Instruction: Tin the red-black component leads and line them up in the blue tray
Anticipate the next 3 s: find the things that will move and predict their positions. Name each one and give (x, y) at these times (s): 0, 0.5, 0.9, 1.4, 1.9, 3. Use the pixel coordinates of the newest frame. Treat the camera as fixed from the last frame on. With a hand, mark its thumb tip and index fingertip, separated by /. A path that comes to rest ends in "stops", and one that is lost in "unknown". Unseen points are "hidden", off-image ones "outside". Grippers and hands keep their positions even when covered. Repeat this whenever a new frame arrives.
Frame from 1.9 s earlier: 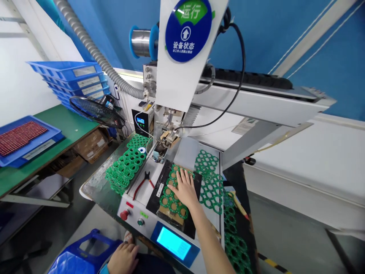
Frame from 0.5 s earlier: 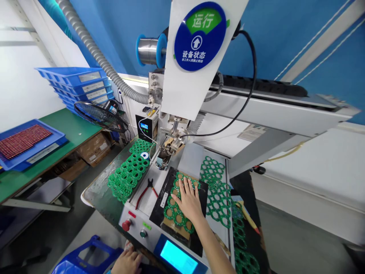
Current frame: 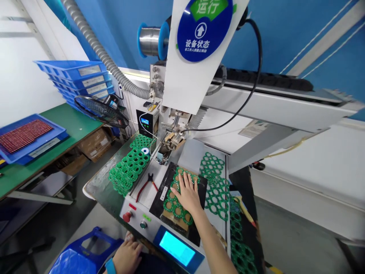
right hand: (172, 187)/(179, 174) (171, 187)/(179, 174) (173, 190)/(173, 180) (191, 197)/(172, 205) (173, 237)/(183, 255) (203, 249)/outside

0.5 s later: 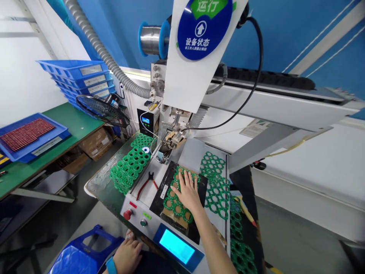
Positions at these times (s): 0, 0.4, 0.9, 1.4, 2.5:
right hand: (172, 185)/(179, 173) (173, 188)/(173, 178) (190, 195)/(172, 202) (172, 234)/(183, 252) (202, 245)/outside

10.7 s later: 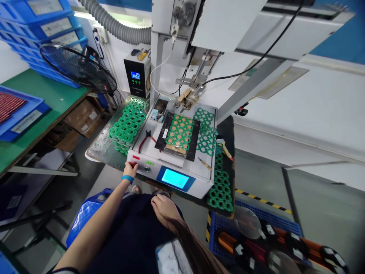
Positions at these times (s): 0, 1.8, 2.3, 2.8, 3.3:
right hand: (152, 203)/(153, 204) (169, 186)/(168, 188) (170, 183)/(169, 188) stops

